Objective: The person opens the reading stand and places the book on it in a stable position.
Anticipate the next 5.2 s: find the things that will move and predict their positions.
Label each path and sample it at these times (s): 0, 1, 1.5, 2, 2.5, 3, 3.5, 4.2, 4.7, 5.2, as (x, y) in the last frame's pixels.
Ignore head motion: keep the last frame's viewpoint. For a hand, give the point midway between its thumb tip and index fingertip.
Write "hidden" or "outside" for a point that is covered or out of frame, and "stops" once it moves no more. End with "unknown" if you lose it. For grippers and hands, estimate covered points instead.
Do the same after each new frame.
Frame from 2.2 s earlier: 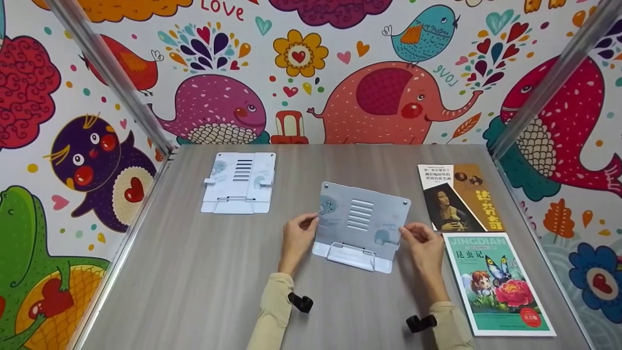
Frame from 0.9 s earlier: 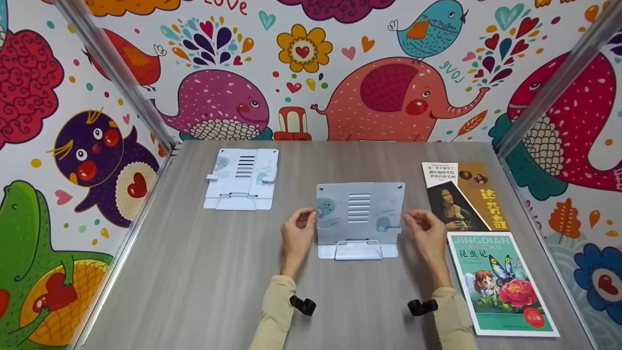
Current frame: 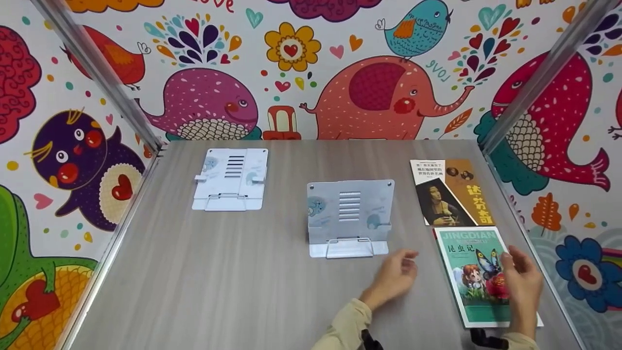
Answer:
green book with butterfly cover: (483, 275) (475, 279) (471, 284) (466, 278) (446, 248) (421, 226) (393, 203) (363, 191) (357, 194) (354, 206)
left hand: (415, 264) (439, 281) (434, 280) (429, 272) (407, 243) (379, 223) (350, 207) (320, 199) (316, 205) (316, 214)
right hand: (508, 253) (511, 282) (506, 294) unknown

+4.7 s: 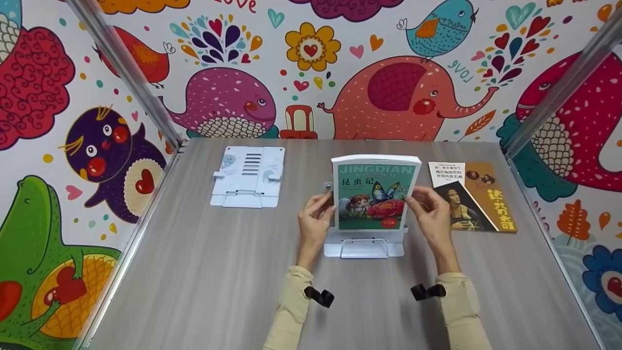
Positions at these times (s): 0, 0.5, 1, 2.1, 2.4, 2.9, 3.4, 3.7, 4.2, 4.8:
white metal reading stand: (363, 233) (363, 233) (363, 233) (367, 222) (371, 214) (377, 201) (383, 190) (385, 186) (387, 180) (388, 177)
green book with butterfly cover: (374, 195) (370, 206) (368, 208) (369, 208) (374, 201) (384, 188) (392, 178) (393, 173) (395, 167) (396, 164)
left hand: (333, 204) (331, 213) (333, 216) (325, 246) (331, 241) (341, 227) (348, 217) (351, 213) (353, 207) (352, 207)
right hand: (408, 199) (402, 209) (402, 213) (402, 248) (404, 242) (409, 231) (413, 220) (416, 215) (415, 209) (413, 208)

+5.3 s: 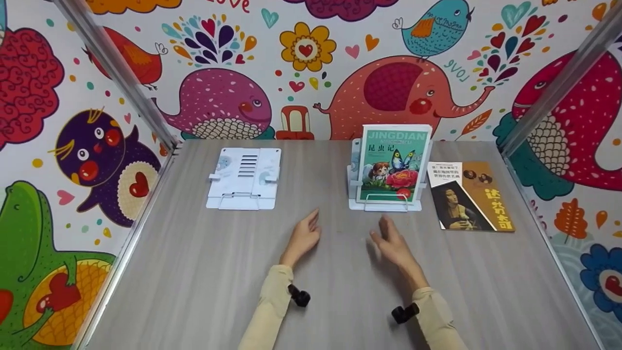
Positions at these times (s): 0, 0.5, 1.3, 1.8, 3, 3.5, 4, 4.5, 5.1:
white metal reading stand: (245, 178) (245, 178) (245, 178) (244, 178) (259, 197) (259, 198) (263, 204) (273, 216) (283, 228)
left hand: (319, 222) (256, 224) (215, 216) (219, 212) (234, 236) (224, 222) (225, 226) (235, 240) (245, 253)
right hand: (377, 228) (318, 232) (264, 223) (264, 224) (284, 243) (288, 222) (299, 221) (314, 227) (323, 241)

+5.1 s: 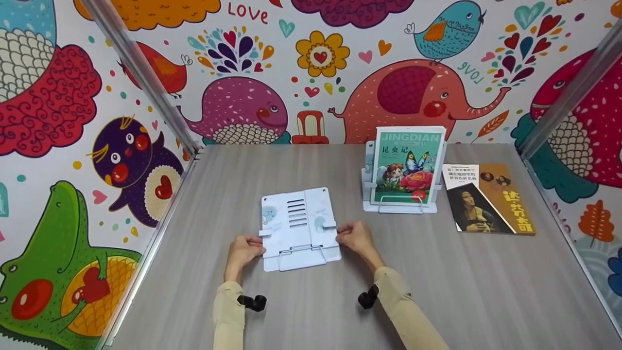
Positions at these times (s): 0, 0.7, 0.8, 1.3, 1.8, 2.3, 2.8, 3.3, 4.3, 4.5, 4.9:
white metal reading stand: (298, 228) (316, 242) (320, 245) (336, 255) (351, 262) (364, 262) stops
left hand: (263, 252) (280, 266) (282, 268) (294, 276) (309, 283) (321, 283) (325, 278) (320, 257) (327, 238) stops
right hand: (338, 241) (358, 257) (362, 260) (380, 276) (395, 284) (406, 286) (411, 281) (406, 286) (394, 298) stops

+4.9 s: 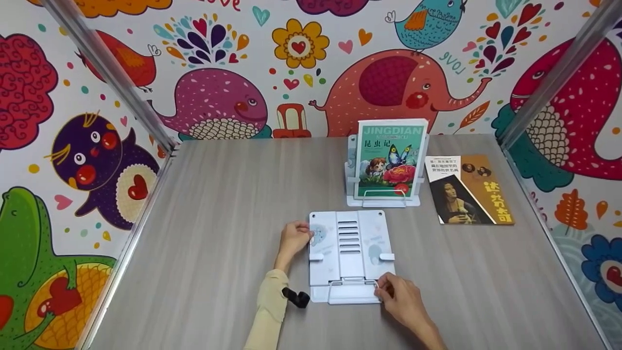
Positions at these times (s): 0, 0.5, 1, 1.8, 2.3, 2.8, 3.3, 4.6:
right hand: (377, 294) (378, 295) (378, 295) (379, 293) (394, 245) (389, 237) (393, 230) (415, 239)

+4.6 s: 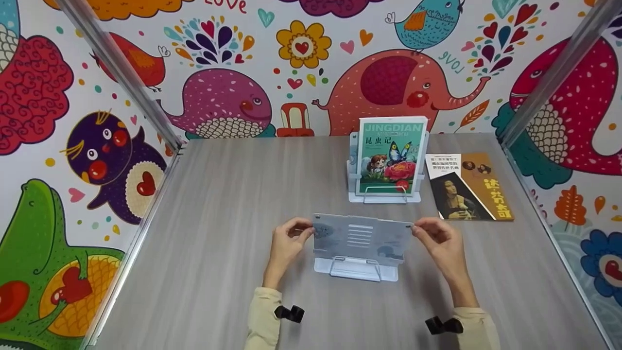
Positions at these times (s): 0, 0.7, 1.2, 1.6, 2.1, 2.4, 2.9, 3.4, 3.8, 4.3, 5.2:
left hand: (312, 233) (316, 227) (325, 208) (328, 208) (349, 203) (356, 202) (360, 264) (367, 267) (371, 261) (371, 262) (371, 268)
right hand: (414, 231) (416, 243) (409, 258) (396, 275) (383, 281) (372, 278) (376, 274) (378, 270) (379, 269) (377, 268) (383, 271)

